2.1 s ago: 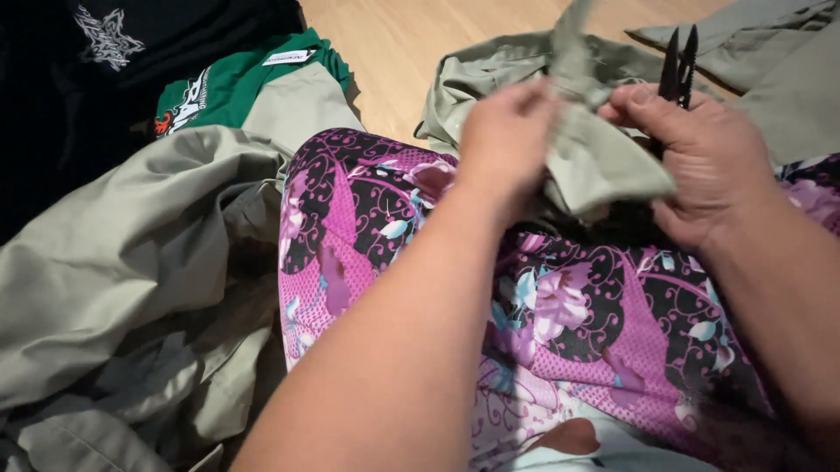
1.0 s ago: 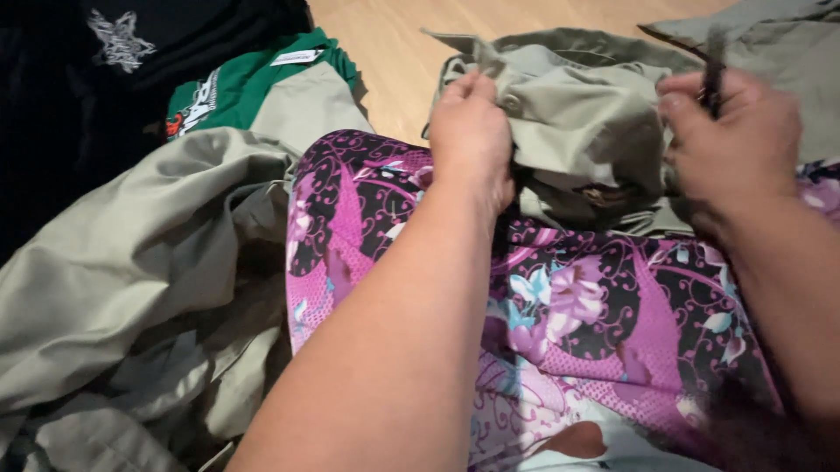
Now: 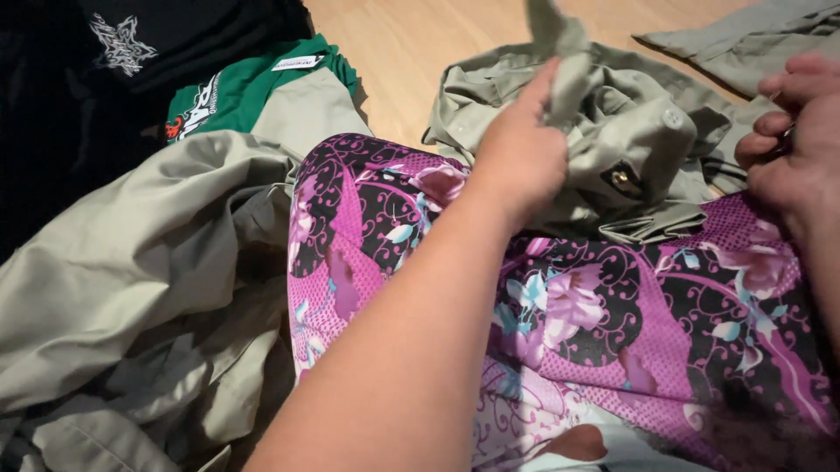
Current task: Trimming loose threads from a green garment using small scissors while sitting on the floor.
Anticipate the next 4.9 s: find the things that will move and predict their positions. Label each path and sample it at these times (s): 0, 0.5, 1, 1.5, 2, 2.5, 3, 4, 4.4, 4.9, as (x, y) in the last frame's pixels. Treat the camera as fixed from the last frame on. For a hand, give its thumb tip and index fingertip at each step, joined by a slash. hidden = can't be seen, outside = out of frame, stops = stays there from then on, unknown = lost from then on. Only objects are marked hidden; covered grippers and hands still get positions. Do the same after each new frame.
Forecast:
olive green garment with zipper: (604, 131) (603, 123) (600, 130) (593, 123) (587, 104) (587, 118) (573, 119) (628, 134) stops
small black thread snips: (809, 51) (782, 35) (692, 68) (721, 45) (583, 138) (652, 77) (650, 80) (748, 86) (792, 89) (790, 98)
left hand: (543, 147)/(555, 60) (592, 199)/(632, 190) (503, 65)/(412, 81) (500, 106)/(504, 102) (495, 66)/(501, 101) (527, 73)/(520, 93) (492, 67)/(508, 81) (601, 172)/(632, 139) (617, 145)/(596, 88) (588, 143)/(584, 113)
right hand: (774, 95)/(799, 61) (753, 37)/(709, 84) (642, 145)/(656, 119) (680, 103)/(711, 46) (607, 164)/(563, 122) (625, 155)/(601, 113) (599, 96)/(603, 102) (645, 59)/(661, 103) (719, 84)/(709, 80) (746, 83)/(721, 79)

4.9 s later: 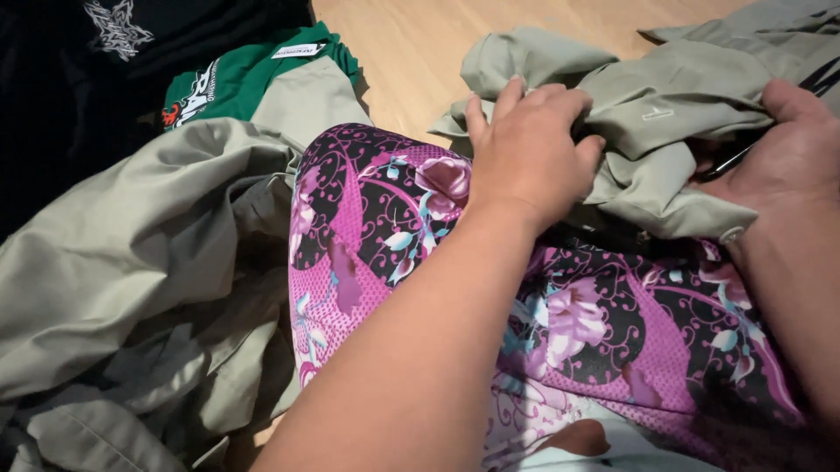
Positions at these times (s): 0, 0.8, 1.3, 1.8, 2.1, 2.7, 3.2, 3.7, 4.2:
olive green garment with zipper: (637, 125) (633, 121) (617, 121) (599, 135) (575, 133) (589, 167) (617, 122) (596, 135) (570, 135)
small black thread snips: (801, 98) (784, 72) (662, 80) (656, 111) (610, 100) (594, 111) (572, 172) (604, 172) (599, 76)
left hand: (595, 140)/(591, 109) (651, 149)/(597, 186) (644, 172)/(610, 181) (514, 135)/(508, 67) (532, 124)/(517, 76) (546, 76)/(558, 77) (513, 66)/(508, 79) (533, 62)/(530, 81) (498, 57)/(513, 60)
right hand: (758, 82)/(732, 78) (730, 48)/(760, 54) (644, 100)/(657, 60) (643, 129)/(644, 104) (578, 112)/(577, 99) (569, 120)/(567, 97) (589, 195)/(568, 158) (632, 190)/(612, 174) (580, 87)/(587, 103)

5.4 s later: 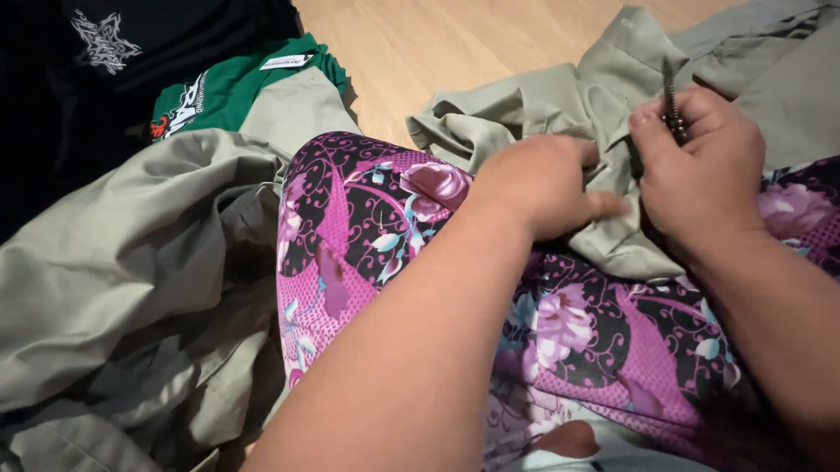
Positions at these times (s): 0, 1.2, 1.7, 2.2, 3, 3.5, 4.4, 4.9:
olive green garment with zipper: (604, 131) (593, 120) (548, 93) (553, 96) (544, 99) (570, 97) (554, 86) (566, 113)
small black thread snips: (672, 115) (717, 92) (683, 108) (651, 124) (709, 96) (750, 94) (591, 139) (660, 105)
left hand: (626, 208)/(592, 173) (529, 145)/(537, 147) (415, 76)/(450, 80) (564, 126)/(505, 67) (444, 79)/(441, 64) (487, 89)/(419, 11) (549, 107)/(533, 133) (554, 75)/(546, 104)
right hand: (642, 113)/(640, 115) (671, 102)/(672, 114) (617, 127)/(623, 125) (611, 130)/(616, 122) (655, 97)/(666, 100) (707, 84)/(716, 88) (546, 168)/(555, 160) (606, 102)/(618, 89)

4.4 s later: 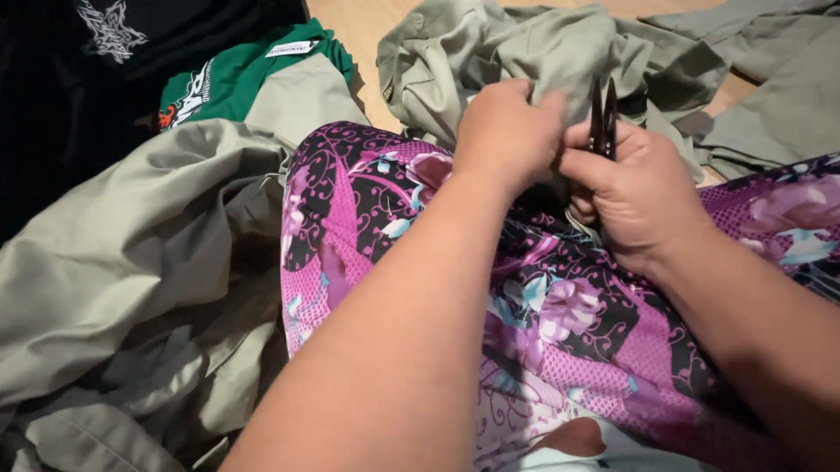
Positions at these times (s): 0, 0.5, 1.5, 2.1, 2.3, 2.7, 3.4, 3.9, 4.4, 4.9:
olive green garment with zipper: (564, 72) (577, 101) (588, 92) (565, 75) (569, 93) (552, 97) (544, 95) (547, 92) (543, 89) (550, 98)
small black thread snips: (602, 128) (679, 92) hidden (655, 134) (671, 99) (666, 108) (636, 97) (675, 98) (623, 119) (694, 81)
left hand: (558, 95)/(542, 123) (563, 61)/(556, 92) (577, 96)/(573, 100) (636, 172)/(600, 107) (534, 91)/(536, 100) (410, 49)/(410, 37) (444, 42)/(449, 36) (440, 45)/(454, 33) (488, 72)/(405, 30) (456, 41)/(466, 72)
right hand: (554, 160)/(564, 151) (620, 88)/(633, 75) (633, 123)/(630, 135) (672, 69)/(609, 74) (618, 99)/(620, 106) (609, 122)/(614, 111) (585, 115)/(582, 113) (611, 99)/(612, 99) (591, 145)/(586, 142) (630, 85)/(635, 90)

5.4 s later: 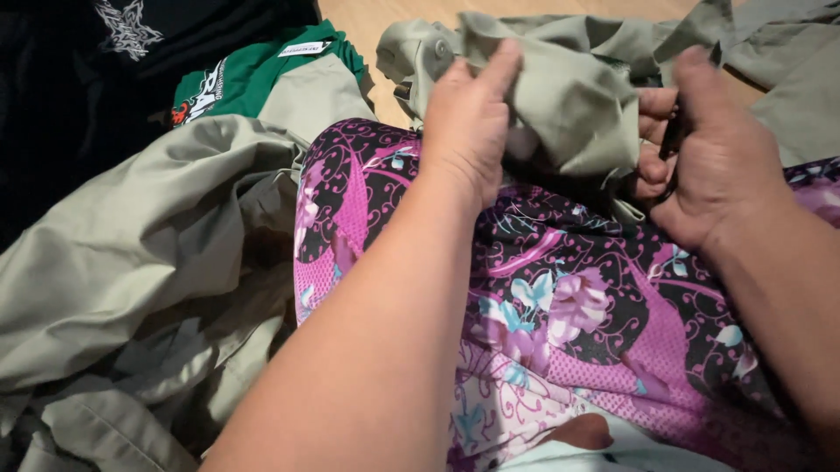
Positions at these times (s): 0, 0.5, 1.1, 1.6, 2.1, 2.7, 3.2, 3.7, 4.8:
olive green garment with zipper: (558, 98) (559, 96) (573, 86) (579, 100) (583, 104) (583, 102) (579, 94) (582, 100) (587, 92)
small black thread snips: (680, 118) (705, 86) (709, 82) hidden hidden hidden (672, 103) hidden (624, 114)
left hand: (513, 42)/(512, 47) (520, 13)/(542, 68) (596, 139)/(584, 144) (568, 90)/(569, 98) (580, 104)/(581, 106) (585, 108)/(587, 110) (588, 111)/(588, 118) (577, 106)/(577, 113) (583, 112)/(583, 119)
right hand: (691, 47)/(632, 101) (618, 107)/(626, 101) (627, 97)/(636, 98) (629, 103)/(601, 119) (622, 115)/(657, 172) (614, 119)/(614, 144) (664, 85)/(640, 114) (623, 129)/(661, 167) (629, 113)/(618, 142)

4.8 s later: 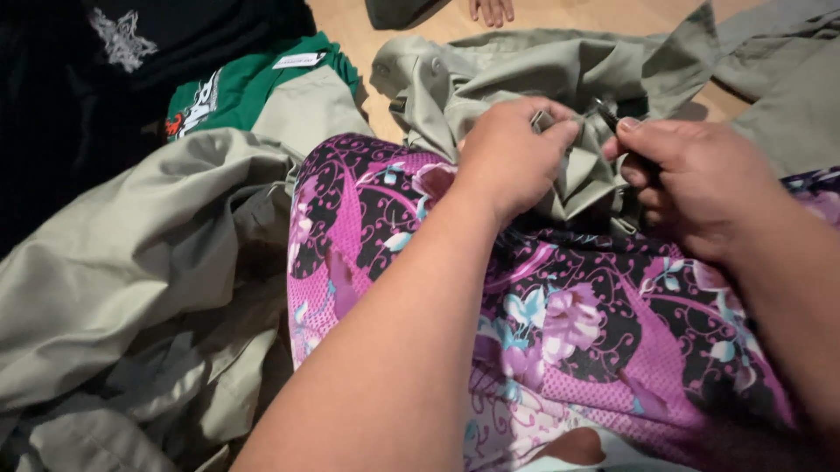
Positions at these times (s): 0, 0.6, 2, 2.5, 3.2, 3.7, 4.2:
olive green garment with zipper: (577, 105) (572, 91) (569, 112) (567, 97) (562, 96) (569, 108) (560, 105)
small black thread snips: (614, 126) (606, 140) (702, 92) (622, 132) (624, 135) (607, 136) (590, 137)
left hand: (574, 125)/(574, 131) (567, 120)/(568, 125) (571, 139)/(581, 149) (587, 146)/(569, 116) (572, 153)/(570, 124) (555, 131)/(560, 134) (554, 124)/(552, 135)
right hand: (619, 126)/(608, 153) (614, 144)/(609, 171) (655, 105)/(664, 120) (584, 143)/(599, 165) (594, 153)/(607, 167) (597, 123)/(598, 136) (593, 150)/(604, 125)

